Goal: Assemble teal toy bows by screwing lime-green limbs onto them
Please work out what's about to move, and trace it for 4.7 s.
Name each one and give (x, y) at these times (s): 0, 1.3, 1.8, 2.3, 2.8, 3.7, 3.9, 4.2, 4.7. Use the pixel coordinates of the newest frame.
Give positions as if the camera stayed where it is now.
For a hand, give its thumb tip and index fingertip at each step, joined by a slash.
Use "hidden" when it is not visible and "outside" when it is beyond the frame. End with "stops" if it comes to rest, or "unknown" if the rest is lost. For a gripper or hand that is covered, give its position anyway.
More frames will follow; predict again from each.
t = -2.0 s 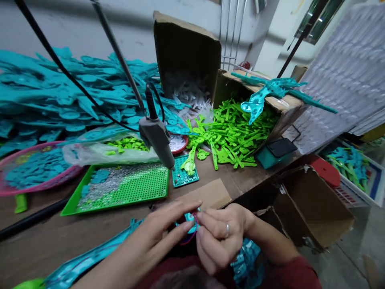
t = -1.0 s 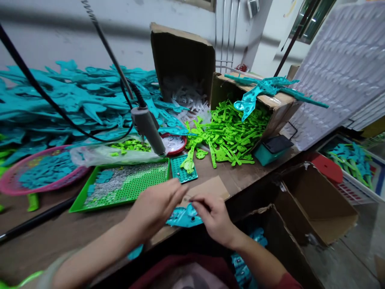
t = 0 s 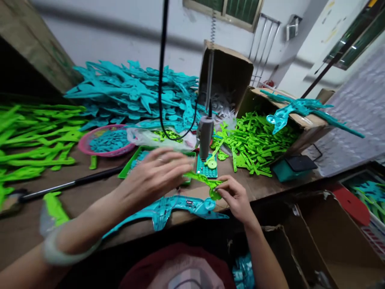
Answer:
teal toy bow body: (162, 209) (162, 209) (162, 209) (162, 209) (162, 209) (134, 214) (128, 214) (121, 219) (153, 210)
lime-green limb base half: (205, 181) (127, 264) (124, 271) (137, 269) (174, 214) (173, 173) (170, 180) (164, 181) (176, 193)
right hand: (219, 190)/(216, 193) (166, 236)/(164, 241) (167, 241)/(163, 248) (176, 229)/(170, 233) (192, 210)/(194, 206) (183, 218)/(177, 221) (187, 209)/(182, 213) (187, 209)/(185, 201) (192, 194)/(194, 197)

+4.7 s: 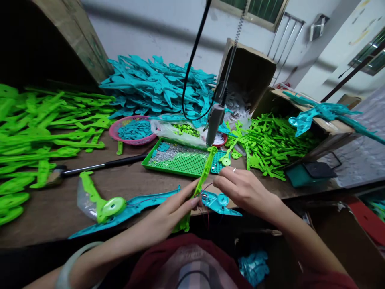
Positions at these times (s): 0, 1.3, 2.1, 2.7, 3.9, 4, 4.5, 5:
lime-green limb base half: (200, 183) (211, 189) (214, 187) (223, 187) (234, 192) (234, 188) (232, 187) (231, 189)
left hand: (199, 198)/(200, 180) (212, 192)/(209, 205) (211, 196)/(211, 209) (215, 201)/(216, 210) (221, 206)/(224, 197) (222, 206)/(224, 196) (221, 200)/(222, 201) (217, 202)/(217, 206)
right hand: (218, 185)/(218, 189) (217, 185)/(215, 190) (217, 189)/(213, 192) (222, 189)/(223, 185) (245, 175)/(249, 180) (244, 175)/(248, 180) (241, 176)/(245, 177) (235, 192)/(230, 193)

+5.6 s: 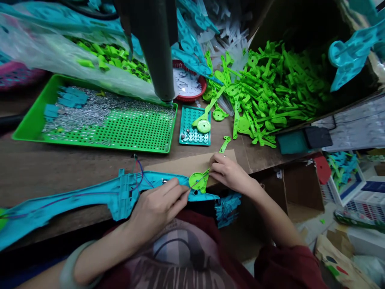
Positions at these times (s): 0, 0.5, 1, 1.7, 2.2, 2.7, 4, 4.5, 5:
teal toy bow body: (115, 193) (115, 193) (115, 193) (115, 193) (115, 193) (115, 193) (99, 190) (101, 200) (101, 200)
lime-green limb base half: (206, 173) (205, 175) (205, 173) (213, 165) (212, 166) (212, 165) (212, 163) (203, 168) (203, 168)
left hand: (187, 192)/(187, 195) (181, 187)/(181, 188) (180, 180)/(180, 185) (175, 179)/(172, 187) unknown
right hand: (209, 173)/(212, 177) (205, 172)/(209, 176) (203, 177)/(201, 179) (191, 189)/(194, 188) (189, 191)/(186, 188) (186, 192)/(184, 188) (183, 195)/(180, 187) (222, 44)/(222, 41) (206, 18)/(213, 15)

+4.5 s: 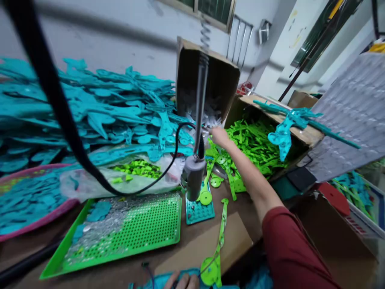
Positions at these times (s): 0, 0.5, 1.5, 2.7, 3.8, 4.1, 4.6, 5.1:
clear plastic blade insert: hidden hidden (237, 201) (223, 239) (220, 232) (220, 231) (221, 228) (218, 239)
right hand: (208, 142)/(207, 139) (195, 129)/(199, 126) (240, 217)/(243, 204) (217, 246)/(223, 241) (216, 262)/(213, 255) (215, 265)/(213, 256) (212, 273)/(212, 258) (218, 266)/(214, 250)

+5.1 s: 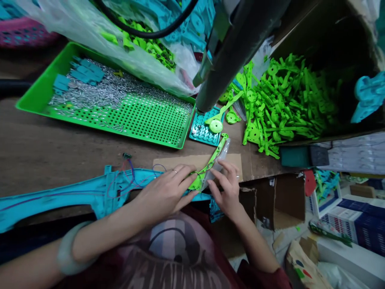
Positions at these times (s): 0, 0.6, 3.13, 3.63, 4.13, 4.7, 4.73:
clear plastic blade insert: (217, 164) (214, 166) (226, 161) stops
lime-green limb cover half: (221, 113) (221, 113) (182, 152) (234, 117) hidden hidden hidden
lime-green limb cover half: hidden hidden hidden hidden (254, 116) (220, 219) (221, 212)
left hand: (195, 188)/(198, 178) (195, 187)/(198, 180) (165, 186)/(162, 169) (225, 179)/(220, 139) (189, 216)/(206, 215) (208, 208)/(207, 192) (208, 208)/(206, 192)
right hand: (209, 182)/(210, 170) (210, 177)/(215, 160) (221, 194)/(228, 176) (257, 121)/(242, 99) (249, 128)/(250, 123) (238, 226)/(226, 206) (230, 226)/(222, 201)

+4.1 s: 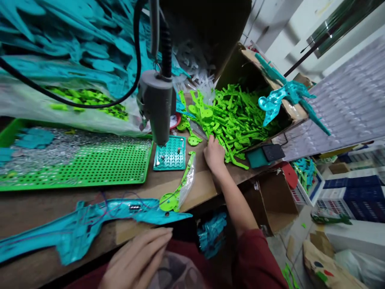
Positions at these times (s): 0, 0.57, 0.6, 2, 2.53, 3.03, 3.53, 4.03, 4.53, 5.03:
lime-green limb cover half: (212, 135) (187, 240) (186, 233) (178, 185) (179, 185) (182, 193) (179, 195) (158, 200) (158, 200) (169, 197)
gray hanging electric screwdriver: (158, 106) (158, 106) (158, 106) (158, 106) (158, 106) (158, 106) (158, 106) (120, 105) (136, 124) (126, 123)
left hand: (156, 250)/(173, 242) (171, 233)/(175, 218) (170, 233)/(174, 219) (166, 220)/(165, 206) (165, 219)/(169, 208) (153, 236)/(172, 223) (151, 236)/(171, 222) (118, 209)/(129, 196) (144, 228)/(151, 211) (159, 228)/(174, 212)
right hand: (210, 147)/(210, 142) (204, 241)/(192, 225) (196, 243)/(186, 222) (173, 219)/(166, 196) (171, 218)/(176, 204) (230, 147)/(226, 168) (182, 162)/(192, 177) (119, 136)/(124, 121) (120, 136)/(136, 128) (109, 137)/(132, 129)

